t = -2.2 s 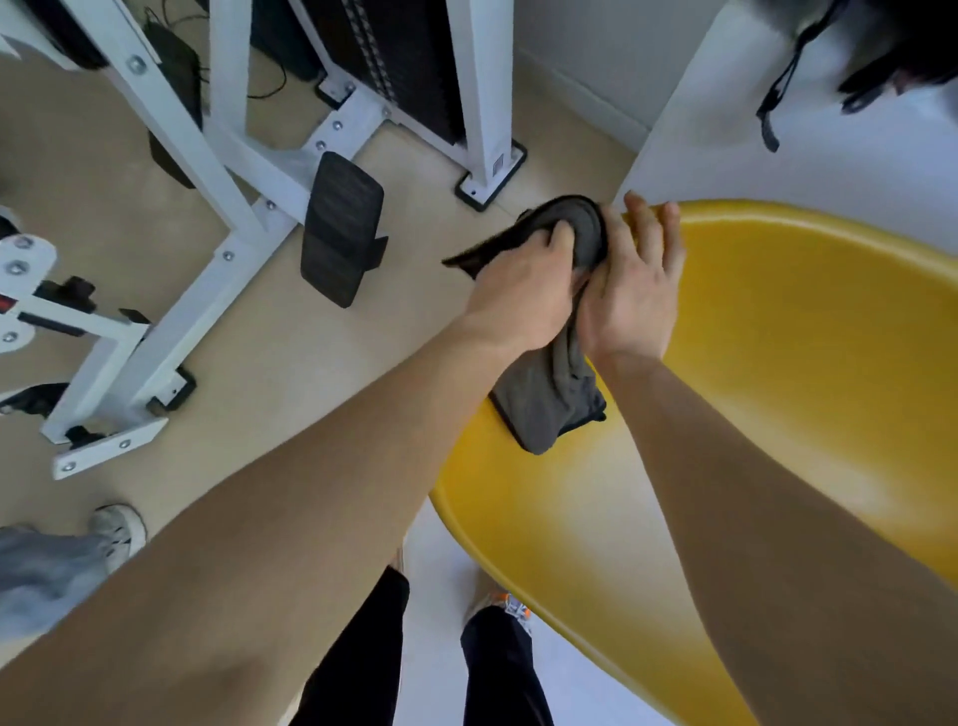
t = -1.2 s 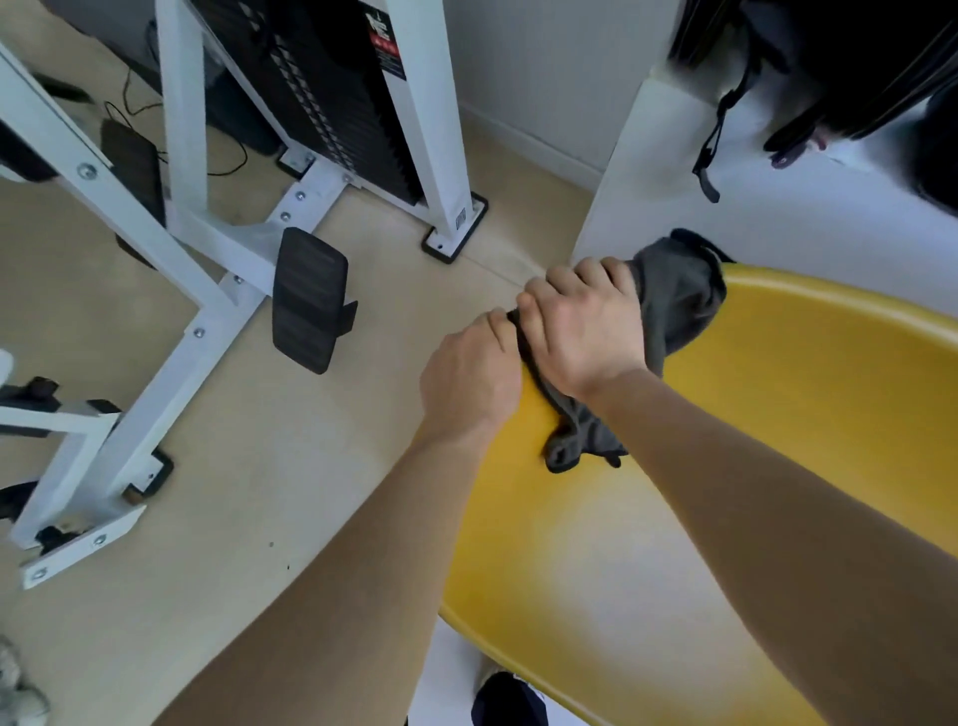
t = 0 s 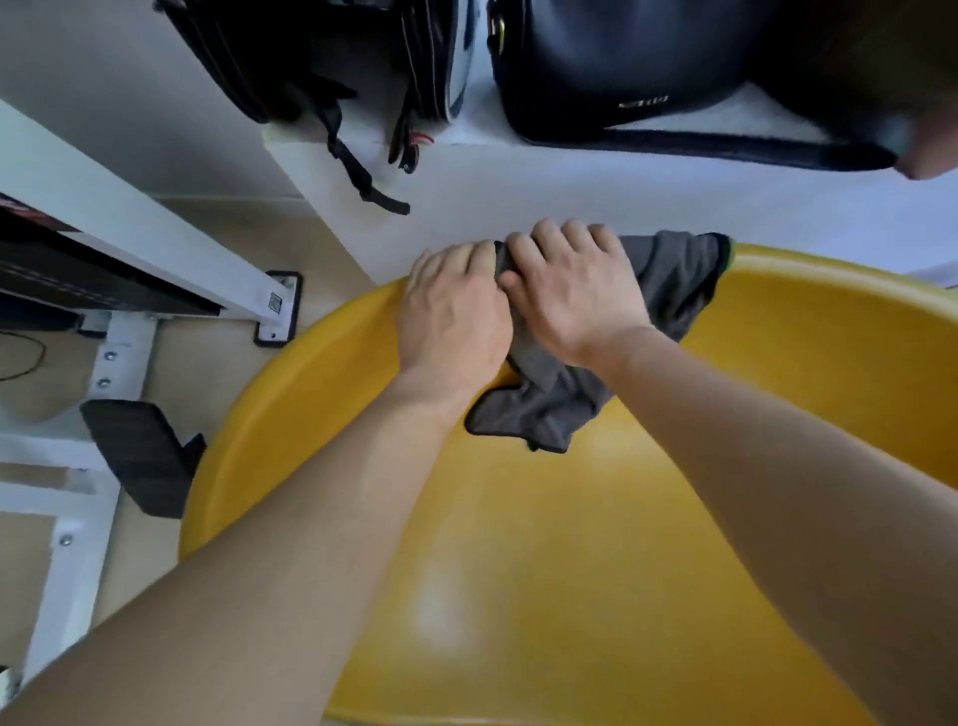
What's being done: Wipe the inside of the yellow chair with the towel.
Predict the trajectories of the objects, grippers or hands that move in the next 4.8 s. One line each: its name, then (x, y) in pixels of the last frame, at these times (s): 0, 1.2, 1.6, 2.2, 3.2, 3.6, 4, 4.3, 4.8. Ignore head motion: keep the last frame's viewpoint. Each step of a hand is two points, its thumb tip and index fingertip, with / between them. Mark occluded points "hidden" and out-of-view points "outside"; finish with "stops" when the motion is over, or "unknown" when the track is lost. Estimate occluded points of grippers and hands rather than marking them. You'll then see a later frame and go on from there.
grey and green towel: (591, 329) (873, 380) outside outside (683, 652) (657, 634) (622, 641) (522, 630) (501, 621)
left hand: (484, 283)/(482, 248) (834, 300)/(827, 244) (956, 378)/outside outside (672, 675)/(699, 654) (621, 668)/(656, 653) (589, 677)/(624, 652) (473, 651)/(488, 634) (386, 718)/(392, 722)
right hand: (513, 270)/(536, 251) (890, 307)/(912, 272) outside outside outside (682, 709)/(672, 724) (707, 719)/outside (514, 704)/(506, 721) (451, 691)/(431, 691)

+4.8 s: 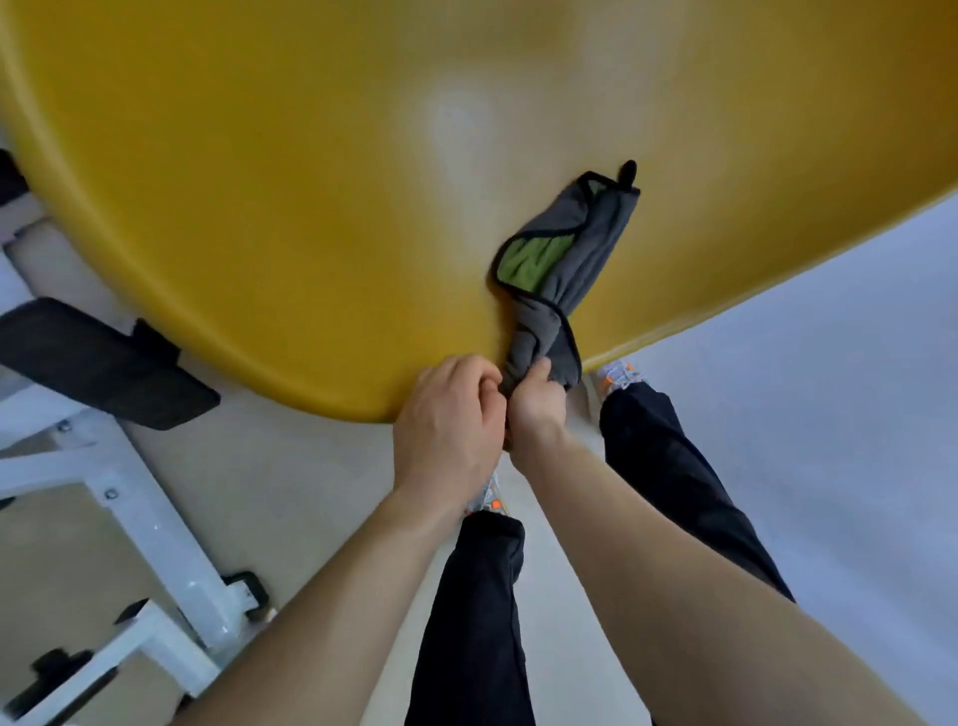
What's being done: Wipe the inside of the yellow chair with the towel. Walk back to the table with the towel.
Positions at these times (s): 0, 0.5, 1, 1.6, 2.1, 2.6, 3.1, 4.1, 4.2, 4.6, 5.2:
grey and green towel: (557, 277) (533, 294) (522, 312) (463, 341) (357, 340) (208, 211) (312, 310) hidden hidden hidden hidden
left hand: (486, 385)/(495, 388) (496, 391)/(471, 407) (459, 387)/(443, 410) (421, 398)/(409, 406) (344, 384)/(306, 400) (54, 126)/outside (347, 379)/(313, 402) unknown
right hand: (541, 361)/(521, 384) (505, 381)/(528, 410) (564, 353)/(563, 297) (552, 345)/(580, 296) (551, 354)/(555, 310) (463, 365)/(483, 341) (461, 381)/(483, 330) unknown

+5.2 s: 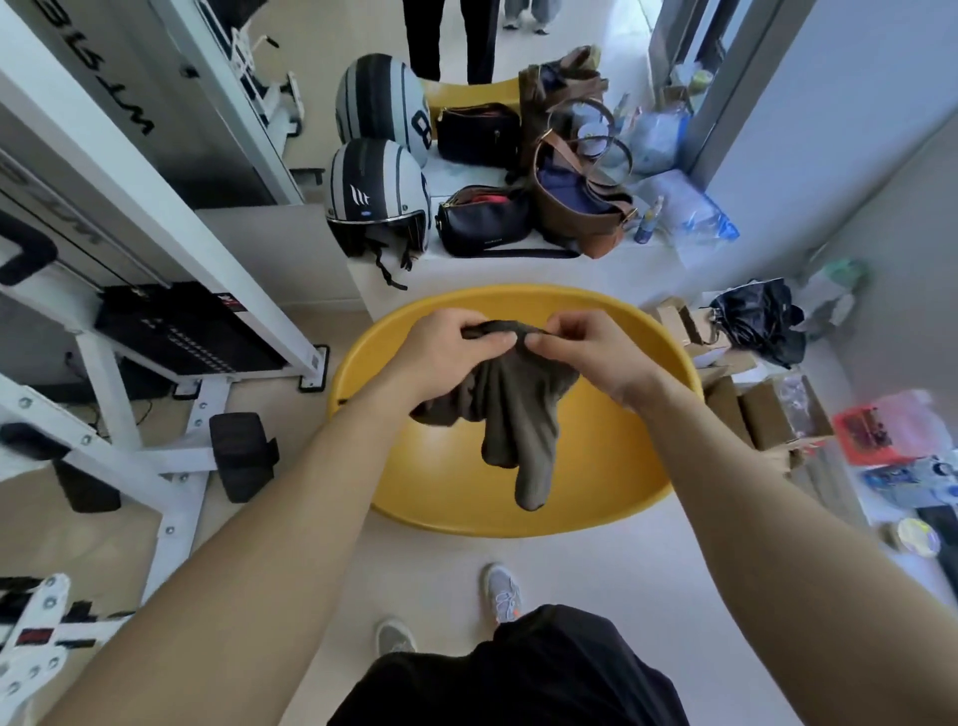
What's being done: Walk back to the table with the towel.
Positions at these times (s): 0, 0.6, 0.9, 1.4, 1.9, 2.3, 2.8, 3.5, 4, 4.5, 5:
grey and green towel: (506, 392) (485, 380) (479, 389) (499, 431) (492, 449) (510, 435) (539, 394) (523, 421) (525, 449) (486, 421) (422, 478)
left hand: (519, 333)/(498, 355) (447, 294)/(447, 302) (417, 310)/(400, 306) (480, 385)/(482, 370) (490, 392)/(491, 378) (496, 398)/(488, 406) (438, 426)/(434, 419) (381, 403)/(388, 385) (382, 417)/(390, 409) (378, 441)/(384, 405) (351, 378)/(351, 397)
right hand: (523, 338)/(547, 357) (584, 395)/(578, 426) (582, 392)/(580, 411) (506, 401)/(505, 374) (505, 399)/(513, 356) (527, 379)/(511, 340) (627, 334)/(608, 309) (603, 383)/(596, 365) (581, 399)/(576, 372) (582, 404)/(567, 409) (533, 451)/(531, 450)

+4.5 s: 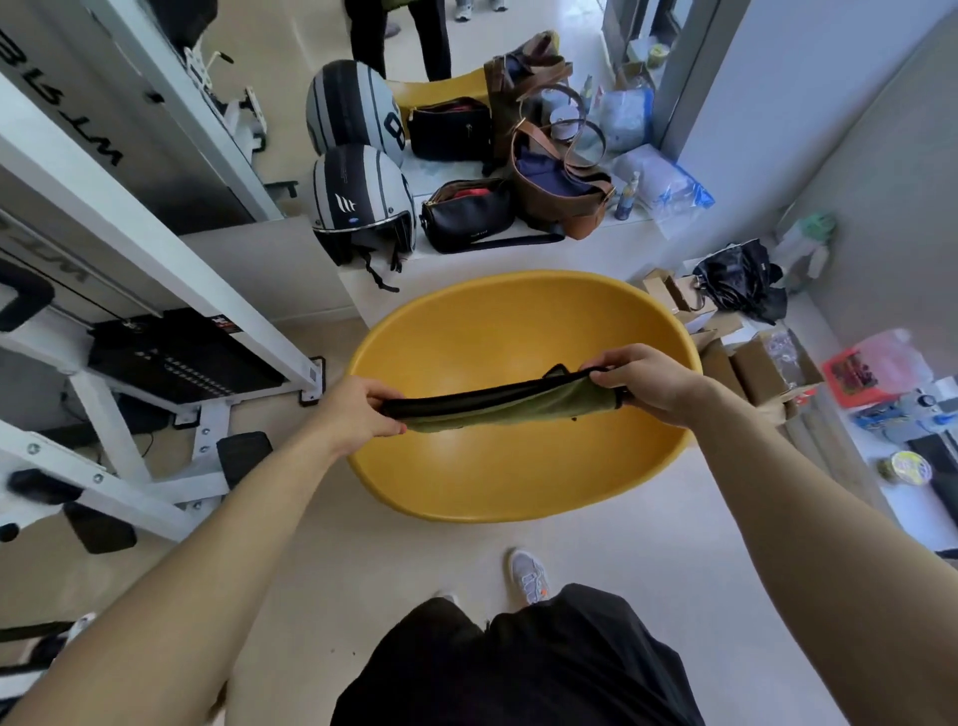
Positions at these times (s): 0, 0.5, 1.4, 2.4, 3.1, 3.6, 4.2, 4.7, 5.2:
grey and green towel: (506, 404) (452, 466) outside outside outside outside outside hidden hidden
left hand: (405, 435)/(405, 401) (372, 378)/(373, 397) (763, 691)/(822, 661) outside outside outside unknown
right hand: (595, 377)/(581, 383) (554, 427)/(551, 427) outside outside outside outside outside unknown

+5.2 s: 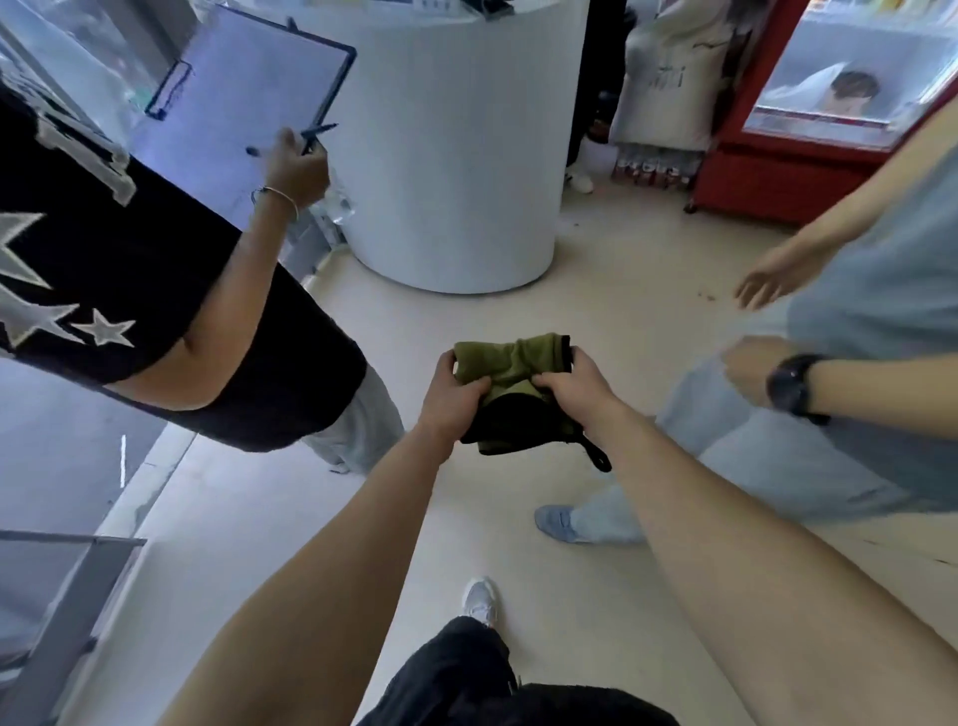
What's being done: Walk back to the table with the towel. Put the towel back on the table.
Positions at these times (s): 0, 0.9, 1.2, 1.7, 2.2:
grey and green towel: (516, 392) (626, 44) outside outside outside
left hand: (486, 379)/(472, 353) (603, 29)/(599, 13) outside outside outside
right hand: (532, 377)/(541, 357) (644, 36)/(648, 28) outside outside outside

